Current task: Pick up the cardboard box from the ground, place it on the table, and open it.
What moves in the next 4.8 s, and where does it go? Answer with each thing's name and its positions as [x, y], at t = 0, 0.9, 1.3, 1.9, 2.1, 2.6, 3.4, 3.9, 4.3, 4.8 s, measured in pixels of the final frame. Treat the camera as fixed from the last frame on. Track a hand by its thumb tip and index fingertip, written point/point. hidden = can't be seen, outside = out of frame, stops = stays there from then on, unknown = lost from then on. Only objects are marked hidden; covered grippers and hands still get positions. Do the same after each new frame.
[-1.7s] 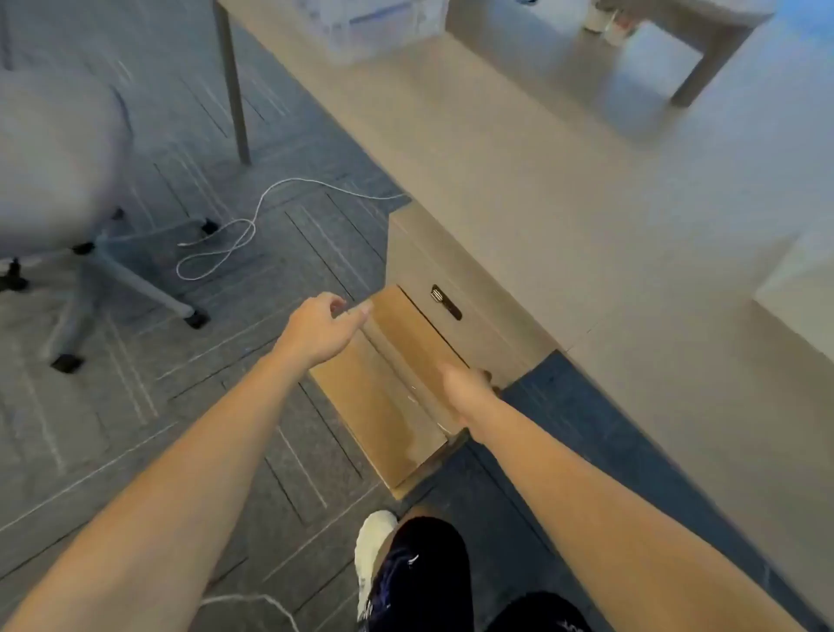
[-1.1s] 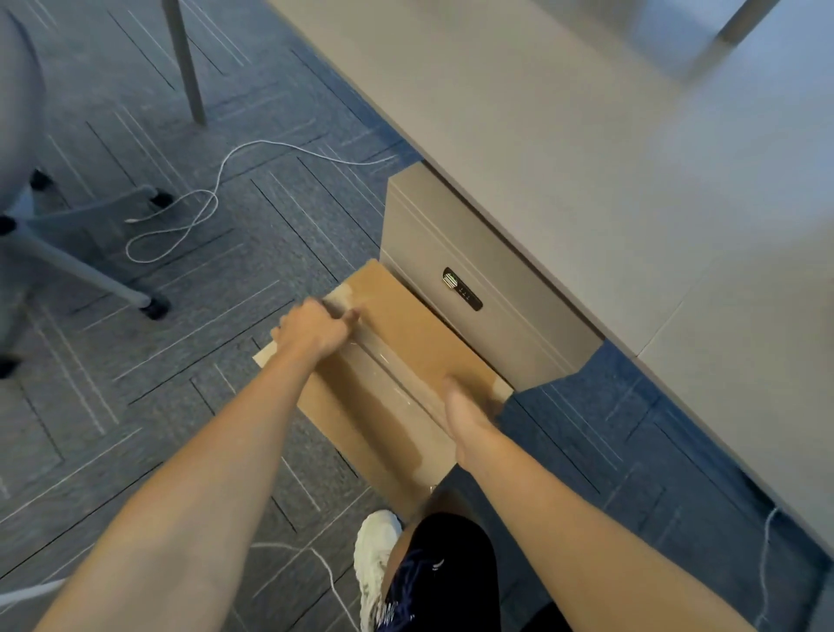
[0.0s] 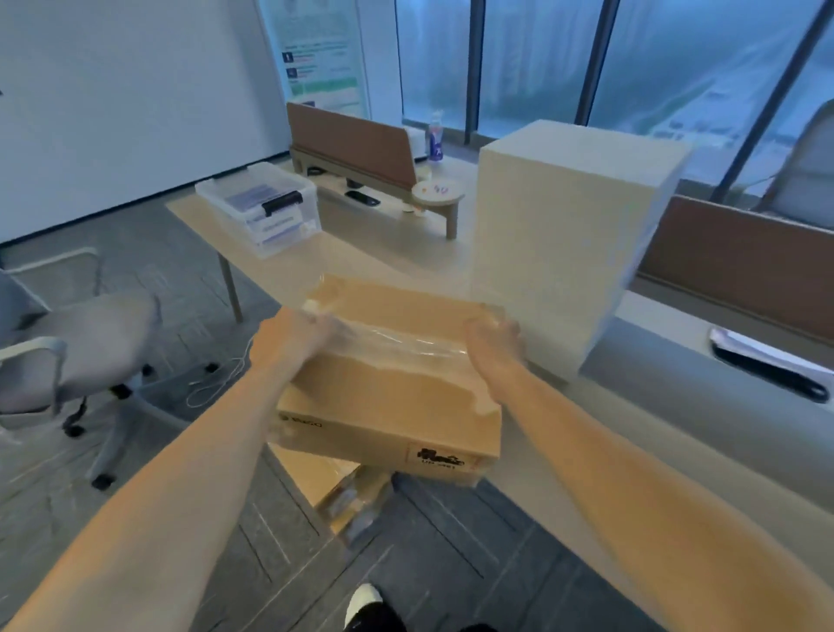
brown cardboard box: [395, 378] [741, 445] [755, 407] [755, 385] [736, 402] [726, 417] [766, 390] [743, 408] [730, 429] [736, 423]
left hand: [330, 315]/[307, 324] [683, 351]/[649, 344] [686, 338]/[650, 322] [716, 277]/[706, 295] [716, 318]/[698, 312] [715, 322]/[690, 329] [695, 407]/[661, 394] [675, 434]/[667, 421] [741, 430]/[706, 430] [678, 344]/[652, 331]
right hand: [471, 321]/[502, 324] outside outside outside [804, 359]/[822, 344] [803, 360]/[804, 378] [799, 421]/[775, 408] [752, 458]/[758, 465] [749, 429]/[752, 443] outside

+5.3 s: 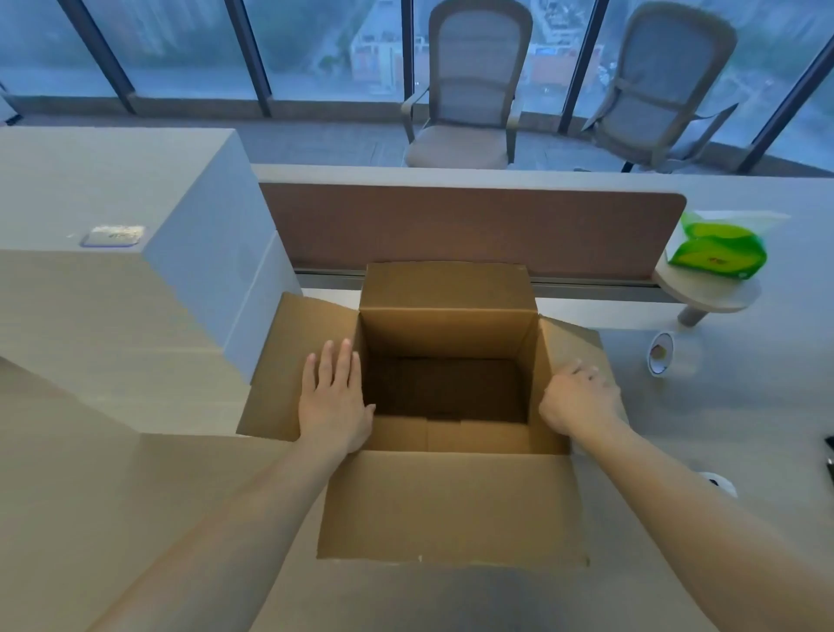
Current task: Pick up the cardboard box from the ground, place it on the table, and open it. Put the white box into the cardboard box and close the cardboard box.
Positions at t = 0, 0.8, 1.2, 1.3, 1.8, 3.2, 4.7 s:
brown cardboard box: [448, 417] [453, 411] [444, 397] stops
white box with label: [117, 241] [117, 241] [117, 241] [117, 241] [120, 234] [100, 235] [121, 264]
left hand: [379, 395]/[353, 344] [373, 373]/[349, 339] [181, 318]/[174, 259] [67, 286]/[78, 242] [27, 193]/[29, 171] [37, 146]/[34, 127] outside
right hand: [550, 394]/[583, 363] [534, 374]/[547, 382] [309, 289]/[325, 293] [225, 262]/[257, 262] [42, 284]/[104, 181] outside [209, 172]/[230, 216]

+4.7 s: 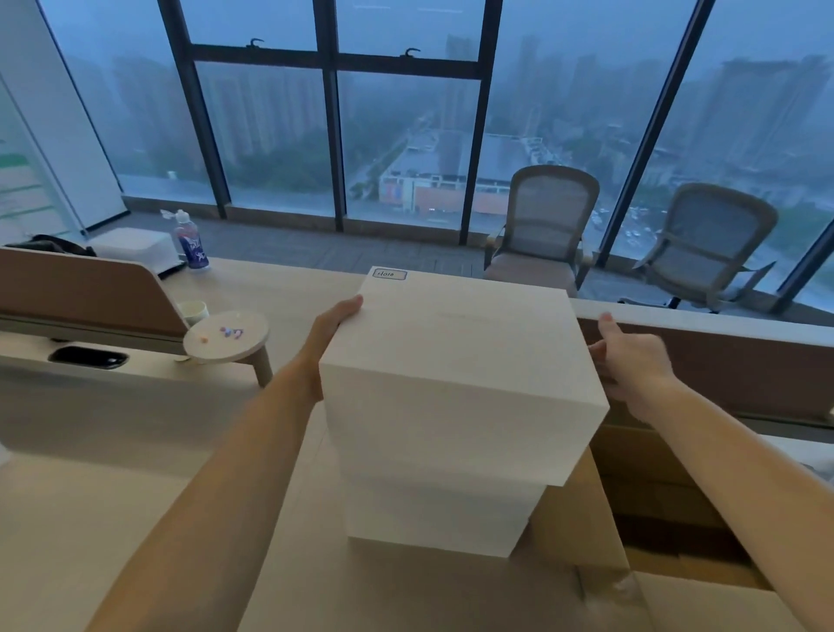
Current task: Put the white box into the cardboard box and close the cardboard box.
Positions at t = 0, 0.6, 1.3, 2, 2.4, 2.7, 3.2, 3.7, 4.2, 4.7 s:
brown cardboard box: [678, 521] [678, 521] [678, 521] [678, 521] [678, 521] [717, 589] [720, 586] [741, 553] [726, 543] [725, 510]
white box with label: [459, 375] [561, 384] [754, 476] [713, 502] [708, 507] [726, 506] stops
left hand: [363, 303]/[387, 317] [462, 319]/[480, 330] [695, 428]/[656, 436] [642, 473]/[610, 448] [632, 484]/[621, 477] [584, 445]/[553, 453] [578, 441]/[538, 468] [693, 437]/[657, 456] [630, 570]/[655, 519] [661, 571]/[657, 525]
right hand: [592, 317]/[582, 348] [692, 333]/[639, 352] outside/[805, 458] [772, 494]/[776, 485] [756, 494]/[769, 490] [786, 469]/[801, 469] outside [761, 464]/[770, 489] [786, 526]/[759, 513] outside

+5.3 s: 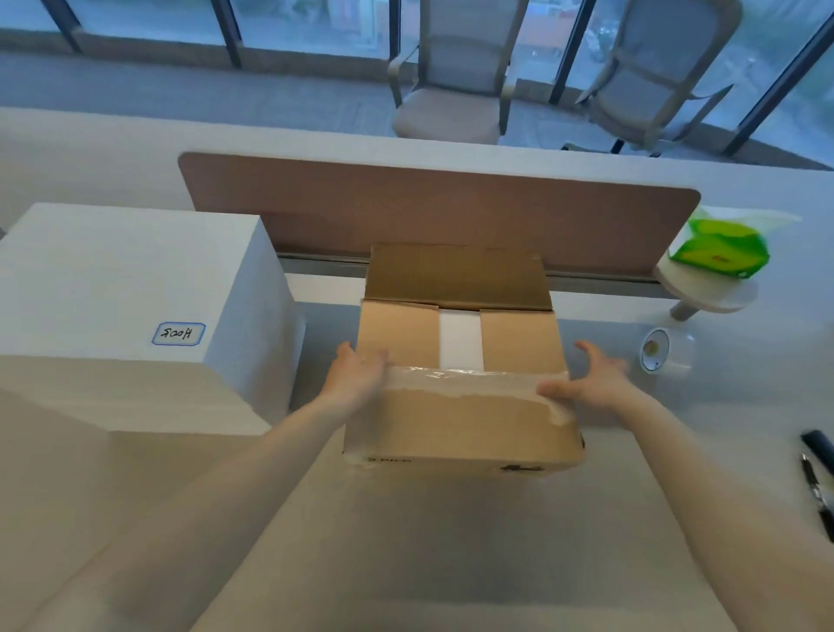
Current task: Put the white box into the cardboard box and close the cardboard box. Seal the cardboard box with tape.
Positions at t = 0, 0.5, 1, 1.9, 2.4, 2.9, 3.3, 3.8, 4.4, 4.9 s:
brown cardboard box: [460, 371] [458, 373] [489, 392] [485, 402] [472, 401] [474, 398] [481, 398] stops
roll of clear tape: [666, 352] [666, 352] [666, 352] [666, 352] [666, 352] [666, 352] [681, 355] [668, 350] [672, 340] [703, 322]
left hand: [384, 345]/[351, 344] [364, 353]/[370, 390] [386, 358]/[384, 380] [511, 379]/[505, 380] [613, 317]/[613, 331] [662, 361]/[637, 372] [663, 358]/[636, 376] [658, 357]/[630, 376] [659, 356]/[630, 375] [655, 314]/[647, 332]
right hand: [532, 389]/[573, 346] [538, 303]/[544, 306] [612, 270]/[597, 317] [574, 393]/[582, 378] [607, 369]/[614, 368] [700, 288]/[702, 303] [702, 291]/[692, 306] [684, 300]/[681, 310] [704, 303]/[701, 300] [707, 271]/[701, 274]

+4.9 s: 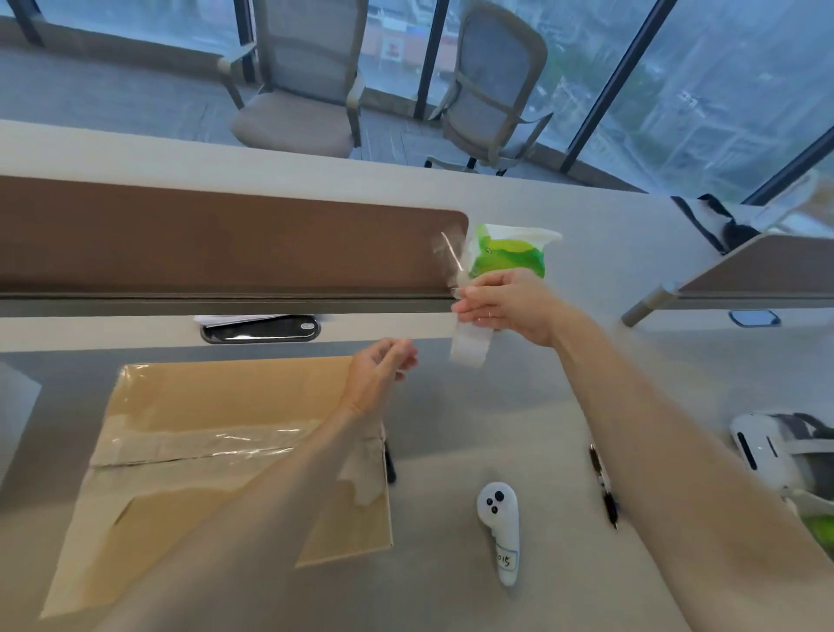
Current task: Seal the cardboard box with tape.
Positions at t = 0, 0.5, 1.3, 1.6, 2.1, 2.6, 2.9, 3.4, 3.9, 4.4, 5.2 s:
brown cardboard box: [228, 466] [221, 484] [221, 484] [221, 484] [221, 484] [218, 485] [220, 484] [221, 485] [249, 487] [259, 475] [266, 476]
roll of clear tape: [470, 343] [312, 452] [203, 487] [213, 457] [222, 432] [216, 432] [216, 433] [269, 424] [294, 423] [412, 418] [409, 431]
left hand: [413, 343]/[419, 359] [164, 403]/[208, 413] [22, 422]/[98, 403] [13, 425]/[80, 428] [48, 448]/[89, 449] [108, 457]/[145, 452] [82, 469]/[108, 456] [141, 489]/[151, 450] [213, 448]/[161, 417] [211, 444]/[138, 408] [222, 447]/[174, 412]
right hand: [462, 293]/[459, 296] [215, 433]/[211, 444] [144, 592]/[178, 522] [174, 491]/[189, 480] [193, 470]/[195, 439] [211, 452]/[206, 418] [213, 453]/[205, 418] [249, 441]/[241, 397] [295, 439]/[273, 377] [426, 432]/[411, 392] [434, 442]/[416, 407]

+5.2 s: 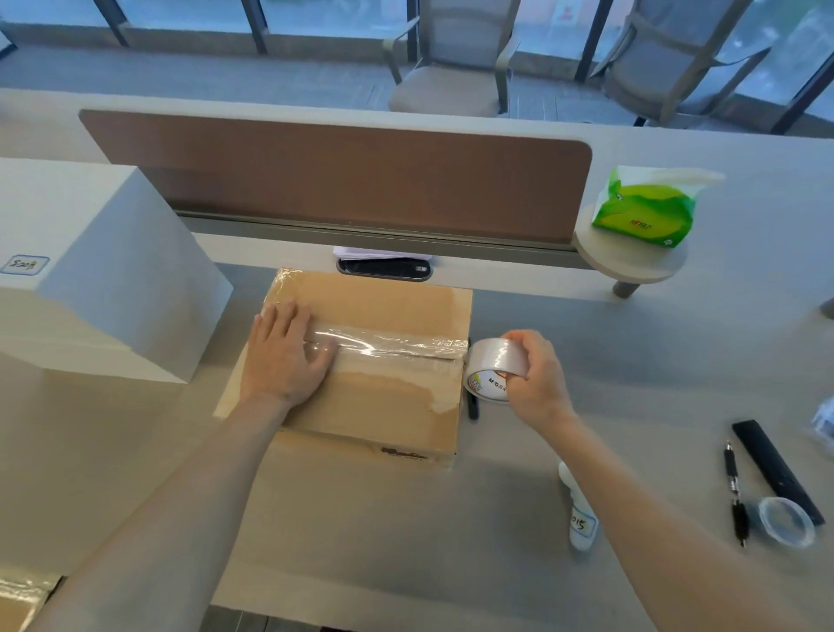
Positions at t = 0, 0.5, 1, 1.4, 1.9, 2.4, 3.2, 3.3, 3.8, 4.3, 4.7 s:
brown cardboard box: [358, 365] [361, 361] [363, 361] [353, 357] [355, 357] [354, 356] [354, 356] [352, 355] [313, 347] stops
roll of clear tape: [495, 369] [494, 375] [497, 378] [495, 376] [491, 374] [488, 376] [518, 395] [530, 398] [518, 385] [512, 387] [530, 383]
left hand: [332, 338]/[304, 308] [306, 293]/[287, 272] [313, 296]/[288, 271] [396, 301]/[384, 273] [398, 308]/[387, 289] [488, 325]/[471, 295] [480, 321]/[467, 287] [481, 324]/[469, 286] [439, 312]/[439, 296] [503, 351]/[482, 336] [524, 382]/[504, 378]
right hand: [516, 380]/[503, 343] [518, 389]/[504, 352] [506, 389]/[509, 356] [509, 389]/[508, 359] [496, 382]/[505, 354] [502, 382]/[502, 360] [543, 415]/[537, 392] [564, 413]/[545, 391] [556, 405]/[536, 384] [535, 397]/[525, 371] [515, 421]/[532, 421]

